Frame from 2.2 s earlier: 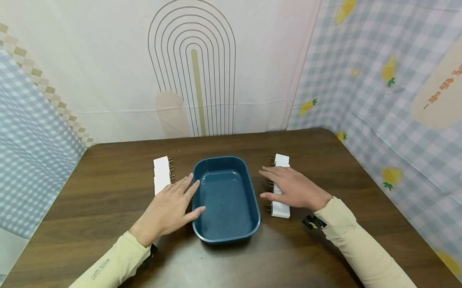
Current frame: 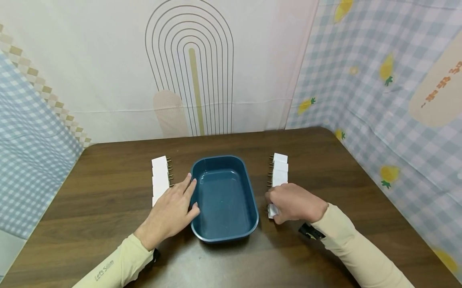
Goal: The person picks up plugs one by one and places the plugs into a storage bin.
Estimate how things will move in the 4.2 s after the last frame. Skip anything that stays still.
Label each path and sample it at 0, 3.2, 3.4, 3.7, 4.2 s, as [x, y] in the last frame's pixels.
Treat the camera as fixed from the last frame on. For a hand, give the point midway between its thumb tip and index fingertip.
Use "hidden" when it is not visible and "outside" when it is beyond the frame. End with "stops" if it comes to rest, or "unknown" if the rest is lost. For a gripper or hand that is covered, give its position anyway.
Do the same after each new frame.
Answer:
white plug adapter: [274, 211] [248, 204] [247, 205] [244, 209] [244, 213]
right hand: [278, 212] [244, 203] [242, 205] [239, 208] [238, 214]

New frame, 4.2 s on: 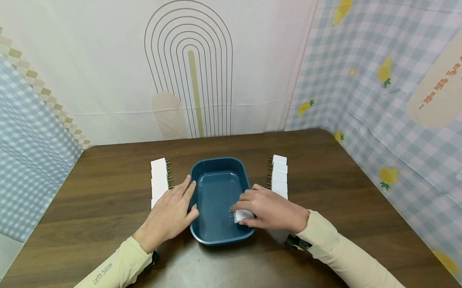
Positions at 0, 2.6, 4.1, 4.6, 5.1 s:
white plug adapter: [243, 215] [238, 223] stops
right hand: [238, 216] [233, 225] [248, 202] [259, 192] [270, 194]

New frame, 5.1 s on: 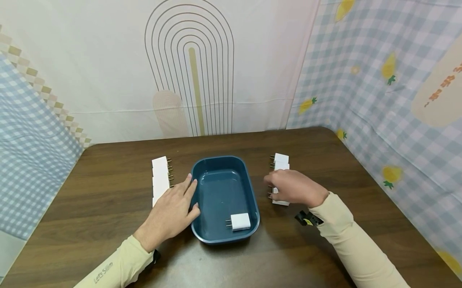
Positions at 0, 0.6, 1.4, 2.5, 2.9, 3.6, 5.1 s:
white plug adapter: [281, 201] [279, 199] [278, 200] [274, 202] [272, 201] [270, 199] [259, 190]
right hand: [271, 193] [275, 195] [276, 197] [273, 199] [272, 201] [270, 200] [255, 190]

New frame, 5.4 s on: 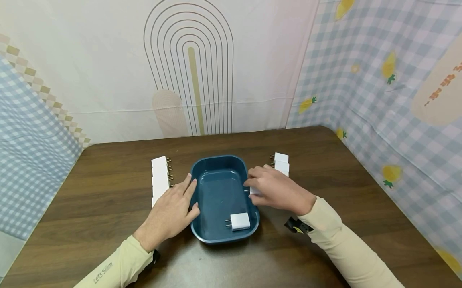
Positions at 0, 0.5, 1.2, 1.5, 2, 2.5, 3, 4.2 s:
white plug adapter: [255, 191] [248, 194] [241, 195] [239, 197] [238, 202] [237, 208] stops
right hand: [250, 191] [243, 193] [235, 195] [232, 197] [232, 203] [233, 208] stops

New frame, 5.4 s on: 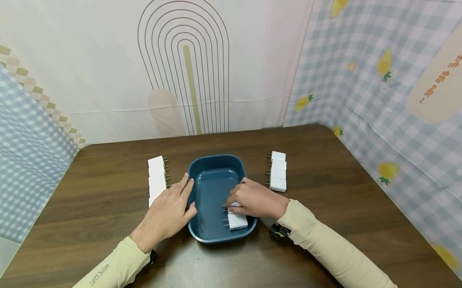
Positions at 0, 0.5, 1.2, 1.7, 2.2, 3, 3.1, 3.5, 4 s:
white plug adapter: [278, 184] [278, 184] hidden hidden [273, 185] [272, 187] [272, 187] [270, 186] [266, 184]
right hand: [228, 209] [231, 198] [254, 181] [268, 184] [271, 182] [270, 184] [270, 184] [274, 185] [268, 184]

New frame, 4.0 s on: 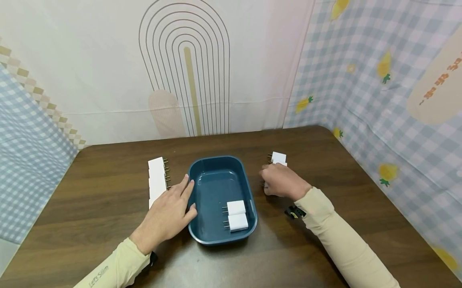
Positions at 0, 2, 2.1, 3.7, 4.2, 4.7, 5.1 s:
white plug adapter: [266, 186] [254, 178] [252, 179] [235, 189] [235, 192] stops
right hand: [269, 185] [249, 178] [247, 179] [230, 190] [230, 192] [230, 195] [230, 197]

